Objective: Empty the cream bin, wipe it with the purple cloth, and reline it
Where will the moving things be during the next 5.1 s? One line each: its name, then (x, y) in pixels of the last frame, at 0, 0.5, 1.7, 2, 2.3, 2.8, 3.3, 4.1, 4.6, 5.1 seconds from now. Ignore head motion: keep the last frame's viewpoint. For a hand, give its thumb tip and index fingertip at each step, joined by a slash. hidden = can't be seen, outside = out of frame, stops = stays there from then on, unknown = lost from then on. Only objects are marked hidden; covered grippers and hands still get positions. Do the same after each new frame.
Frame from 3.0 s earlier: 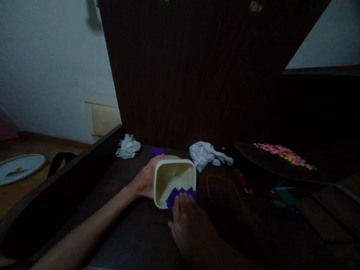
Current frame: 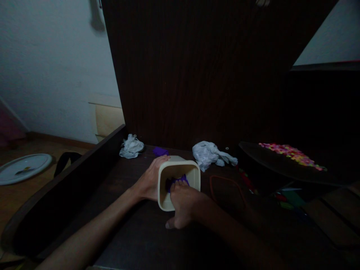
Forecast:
purple cloth: (178, 183) (178, 181) (179, 191) (175, 183) (176, 181) (170, 189) (175, 199) (177, 182) (173, 187) (166, 194)
left hand: (172, 201)/(172, 162) (171, 205)/(171, 164) (170, 201)/(170, 160) (171, 201)/(170, 160) (170, 201)/(171, 163) (169, 194)/(170, 162) (169, 202)/(170, 162) (170, 201)/(171, 165) (170, 196)/(170, 163) (169, 195)/(168, 163)
right hand: (167, 231)/(173, 198) (164, 229)/(166, 187) (169, 243)/(172, 196) (166, 237)/(170, 199) (158, 229)/(163, 191) (151, 244)/(154, 195) (166, 234)/(167, 200) (152, 235)/(162, 188) (139, 242)/(150, 186) (140, 249)/(154, 197)

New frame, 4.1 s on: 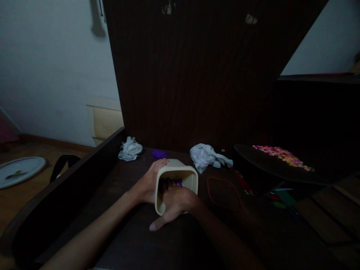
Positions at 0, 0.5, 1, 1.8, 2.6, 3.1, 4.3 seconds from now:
purple cloth: (175, 184) (171, 188) (165, 195) (179, 194) (175, 183) hidden (176, 185)
right hand: (151, 235)/(161, 190) (139, 242)/(149, 188) (140, 249)/(153, 198) (165, 224)/(173, 200) (159, 225)/(162, 193) unknown

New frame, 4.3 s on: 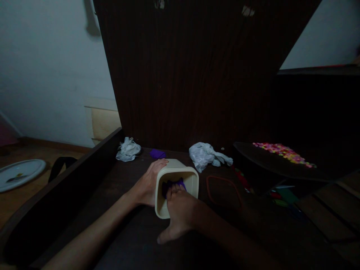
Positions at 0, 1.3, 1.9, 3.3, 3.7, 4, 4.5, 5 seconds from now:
cream plastic bin: (177, 187) (177, 187) (176, 186) (178, 173) (180, 172) (176, 181) (174, 182) (175, 184)
purple cloth: (175, 185) (176, 201) (175, 184) (176, 189) (167, 184) (160, 190) (165, 197) (178, 192)
left hand: (168, 205)/(169, 167) (169, 204)/(169, 166) (169, 204)/(169, 166) (166, 190)/(162, 156) (171, 193)/(164, 162) (169, 188)/(162, 163) (168, 198)/(161, 163) (169, 206)/(164, 165)
right hand: (160, 244)/(165, 190) (173, 227)/(165, 205) (162, 237)/(162, 190) (179, 201)/(169, 190) (166, 193)/(163, 190) (154, 201)/(152, 189) (152, 222)/(156, 198) (167, 235)/(175, 194)

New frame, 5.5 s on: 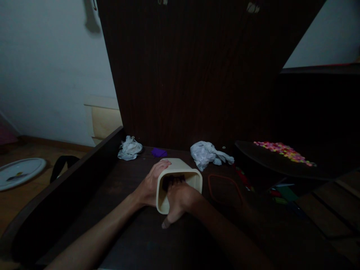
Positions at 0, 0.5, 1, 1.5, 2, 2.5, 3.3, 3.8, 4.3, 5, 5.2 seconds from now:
purple cloth: (175, 179) (171, 187) (167, 196) (181, 198) (176, 183) (171, 188) (162, 200) (175, 187) (180, 178) (167, 192) (170, 197)
right hand: (165, 230)/(167, 187) (152, 233)/(160, 197) (163, 210)/(156, 199) (166, 237)/(174, 201) (154, 236)/(166, 189) unknown

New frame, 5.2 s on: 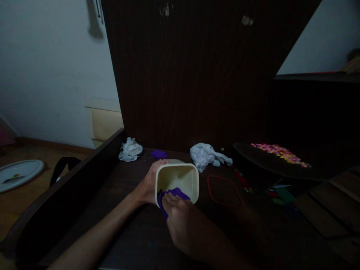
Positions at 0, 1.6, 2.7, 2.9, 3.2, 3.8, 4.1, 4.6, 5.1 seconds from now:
cream plastic bin: (177, 184) (177, 185) (178, 185) (178, 185) (177, 185) (178, 183) (181, 177) (180, 178) (176, 178)
purple cloth: (171, 197) hidden (175, 181) (174, 177) (174, 182) (177, 194) (174, 189) (166, 188) (170, 196)
left hand: (171, 206)/(166, 164) (169, 200)/(167, 165) (171, 203)/(169, 165) (170, 200)/(167, 165) (168, 201)/(167, 164) (171, 204)/(169, 162) (169, 189)/(163, 156) (173, 191)/(169, 164) (171, 196)/(167, 161)
right hand: (167, 217)/(159, 201) (163, 191)/(159, 192) (172, 195)/(171, 197) (167, 190)/(167, 192) (164, 195)/(164, 198) (176, 210)/(170, 198) (172, 200)/(167, 189) (160, 189)/(160, 189) (156, 224)/(159, 194)

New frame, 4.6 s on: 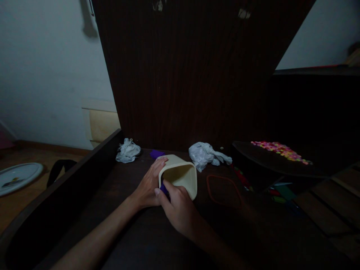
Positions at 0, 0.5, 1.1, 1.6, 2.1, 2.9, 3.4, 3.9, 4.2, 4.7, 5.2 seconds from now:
cream plastic bin: (178, 178) (174, 179) (175, 181) (175, 184) (173, 182) stops
purple cloth: (164, 190) (168, 198) (173, 184) hidden hidden (172, 189) (171, 193) (169, 198) (167, 202) (171, 185) (170, 180)
left hand: (171, 192)/(166, 165) (170, 198)/(164, 162) (170, 200)/(167, 166) (169, 200)/(167, 167) (168, 195)/(163, 164) (168, 201)/(163, 163) (169, 202)/(164, 164) (166, 196)/(162, 164) (166, 205)/(161, 163) stops
right hand: (157, 190)/(157, 190) (153, 228)/(157, 196) (157, 210)/(168, 196) (158, 198)/(160, 193) (158, 194)/(158, 198) (168, 204)/(171, 205) (155, 196)/(157, 192) unknown

